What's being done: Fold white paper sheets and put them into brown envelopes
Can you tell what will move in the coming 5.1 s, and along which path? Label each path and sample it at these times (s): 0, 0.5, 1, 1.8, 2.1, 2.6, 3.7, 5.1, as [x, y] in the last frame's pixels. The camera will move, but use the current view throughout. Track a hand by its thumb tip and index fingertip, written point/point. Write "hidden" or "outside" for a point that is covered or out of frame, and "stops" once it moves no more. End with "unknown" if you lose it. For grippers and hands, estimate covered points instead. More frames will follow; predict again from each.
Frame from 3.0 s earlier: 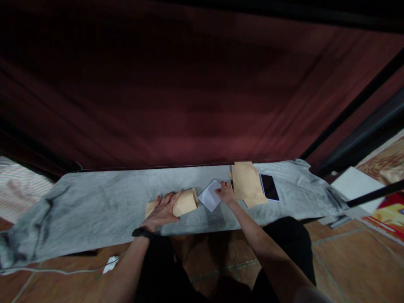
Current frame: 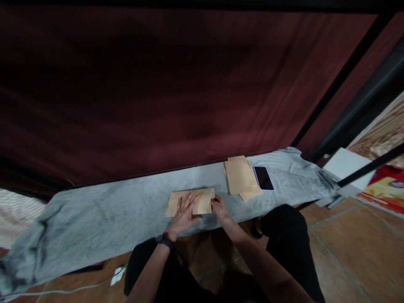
brown envelope: [189, 203] [196, 190] [196, 193] [195, 193] [195, 192] [195, 195] stops
left hand: [198, 217]/[199, 196] [197, 212]/[206, 198] [203, 214]/[203, 201] [199, 216]/[205, 204] [200, 215]/[205, 204] [203, 185]/[202, 176] [208, 216]/[210, 207] [202, 216]/[205, 206]

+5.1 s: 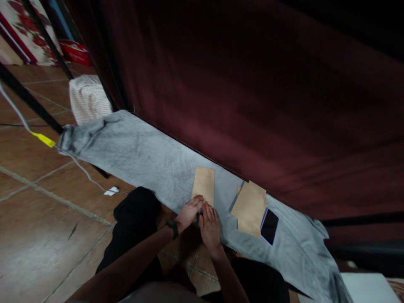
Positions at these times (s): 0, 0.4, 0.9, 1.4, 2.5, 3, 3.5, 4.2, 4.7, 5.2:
brown envelope: [203, 189] [203, 189] [204, 188] [204, 186] [205, 187] [219, 179] [216, 191] stops
left hand: [197, 208]/[205, 202] [199, 222]/[203, 208] [194, 217]/[200, 207] [213, 192]/[216, 184] [197, 208]/[197, 195] [217, 199]/[213, 188] [206, 203]/[205, 192] [218, 198]/[221, 190] [216, 202]/[223, 196] [203, 230]/[213, 214]
right hand: [202, 217]/[202, 206] [207, 219]/[207, 208] [201, 219]/[202, 206] [201, 217]/[203, 207] [202, 216]/[203, 206] [213, 200]/[211, 198] [214, 208]/[208, 210] [204, 220]/[209, 208] [207, 220]/[210, 208] [214, 214]/[211, 204]

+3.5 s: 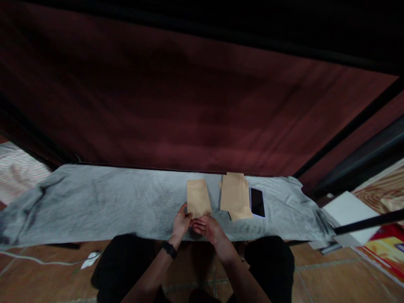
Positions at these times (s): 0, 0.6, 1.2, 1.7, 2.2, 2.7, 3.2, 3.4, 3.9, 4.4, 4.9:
left hand: [193, 214]/[189, 205] [203, 204]/[204, 195] [203, 208]/[207, 199] [198, 242]/[202, 222] [198, 244]/[202, 224] [198, 244]/[201, 222] [195, 238]/[199, 222] [197, 225]/[201, 214] [204, 204]/[204, 193] [204, 208]/[206, 197] [204, 209]/[206, 199]
right hand: [200, 215]/[196, 221] [197, 232]/[197, 218] [199, 230]/[199, 217] [204, 220]/[199, 213] [192, 207]/[188, 201] [197, 209]/[197, 199] [201, 224]/[200, 211] [199, 234]/[198, 220] stops

